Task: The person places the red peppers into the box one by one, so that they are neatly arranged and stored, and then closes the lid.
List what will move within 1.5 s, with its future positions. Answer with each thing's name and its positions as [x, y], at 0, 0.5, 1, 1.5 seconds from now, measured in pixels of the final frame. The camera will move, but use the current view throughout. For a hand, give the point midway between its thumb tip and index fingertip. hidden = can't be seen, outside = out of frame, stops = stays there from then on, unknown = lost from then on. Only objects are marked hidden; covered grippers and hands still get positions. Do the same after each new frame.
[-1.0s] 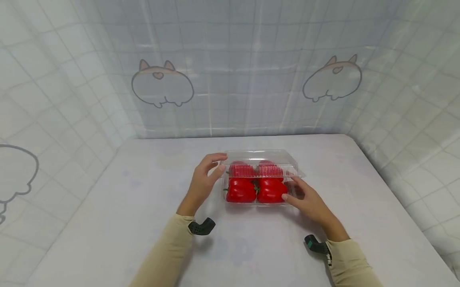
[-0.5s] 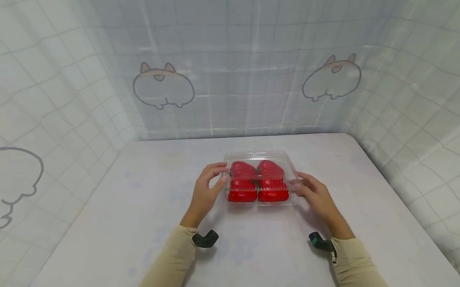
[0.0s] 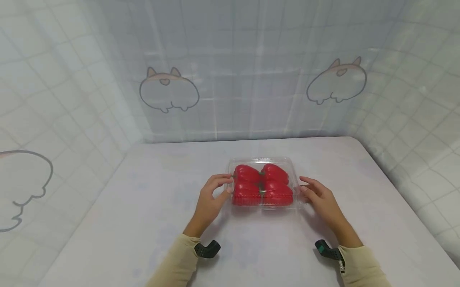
right hand: [296, 184] [293, 190] [292, 194] [292, 194]

